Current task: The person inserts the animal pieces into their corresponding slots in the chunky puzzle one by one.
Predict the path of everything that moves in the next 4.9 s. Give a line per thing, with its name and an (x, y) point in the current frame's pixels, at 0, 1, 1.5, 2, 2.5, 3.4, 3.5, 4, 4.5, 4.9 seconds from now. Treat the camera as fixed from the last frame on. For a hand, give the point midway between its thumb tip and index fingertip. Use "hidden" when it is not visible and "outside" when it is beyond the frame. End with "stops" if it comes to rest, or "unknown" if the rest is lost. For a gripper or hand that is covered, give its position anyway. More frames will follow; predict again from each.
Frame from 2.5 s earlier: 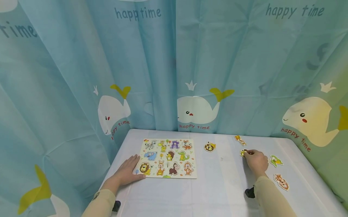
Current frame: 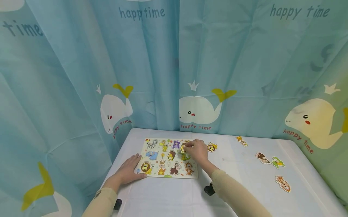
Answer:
yellow and brown hedgehog puzzle piece: (184, 148) (172, 155) stops
right hand: (185, 148) (172, 154) (172, 156) (171, 156) (171, 156) (182, 143) (183, 142) (198, 143) (236, 146) (267, 153)

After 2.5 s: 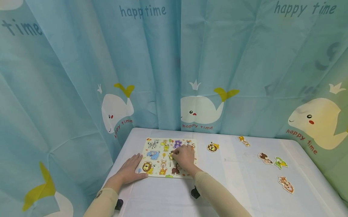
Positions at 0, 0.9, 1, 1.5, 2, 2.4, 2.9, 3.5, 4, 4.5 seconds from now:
right hand: (173, 156) (183, 142) (184, 142) (200, 143) (238, 146) (270, 153) (287, 164) (283, 164) stops

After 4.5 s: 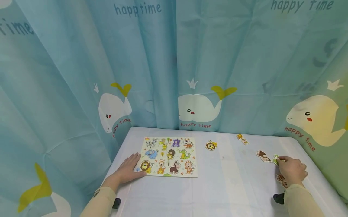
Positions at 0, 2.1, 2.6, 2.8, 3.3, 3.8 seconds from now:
green crocodile puzzle piece: (278, 160) (241, 155) (241, 155) (238, 153) (218, 148) (201, 147)
right hand: (281, 161) (244, 156) (243, 156) (241, 153) (220, 148) (201, 148)

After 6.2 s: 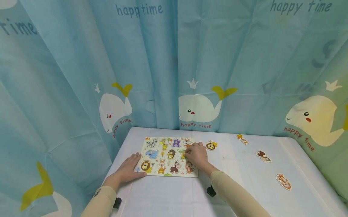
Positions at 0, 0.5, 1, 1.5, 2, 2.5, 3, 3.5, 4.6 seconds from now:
right hand: (184, 155) (185, 155) (184, 155) (190, 153) (213, 144) stops

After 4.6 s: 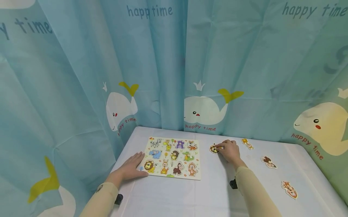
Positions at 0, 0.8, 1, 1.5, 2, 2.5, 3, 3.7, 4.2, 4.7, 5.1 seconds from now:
lion puzzle piece: (215, 149) (204, 145) (196, 145) (176, 150) (161, 157) (153, 162) (151, 164) stops
right hand: (217, 149) (205, 146) (197, 146) (177, 151) (161, 157) (154, 162) (151, 164) (149, 165) (149, 167) (150, 167) (153, 164)

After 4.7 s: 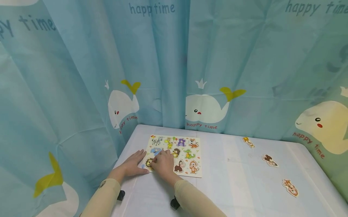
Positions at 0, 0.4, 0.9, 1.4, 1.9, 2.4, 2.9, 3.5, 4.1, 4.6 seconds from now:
orange kangaroo puzzle piece: (249, 142) (249, 142) (249, 142) (249, 142) (249, 142) (248, 141) (248, 141) (248, 140) (247, 139) (239, 141)
right hand: (151, 164) (154, 161) (183, 145) (219, 141) (246, 144) (253, 145) (253, 144) (253, 144) (251, 142) (242, 142)

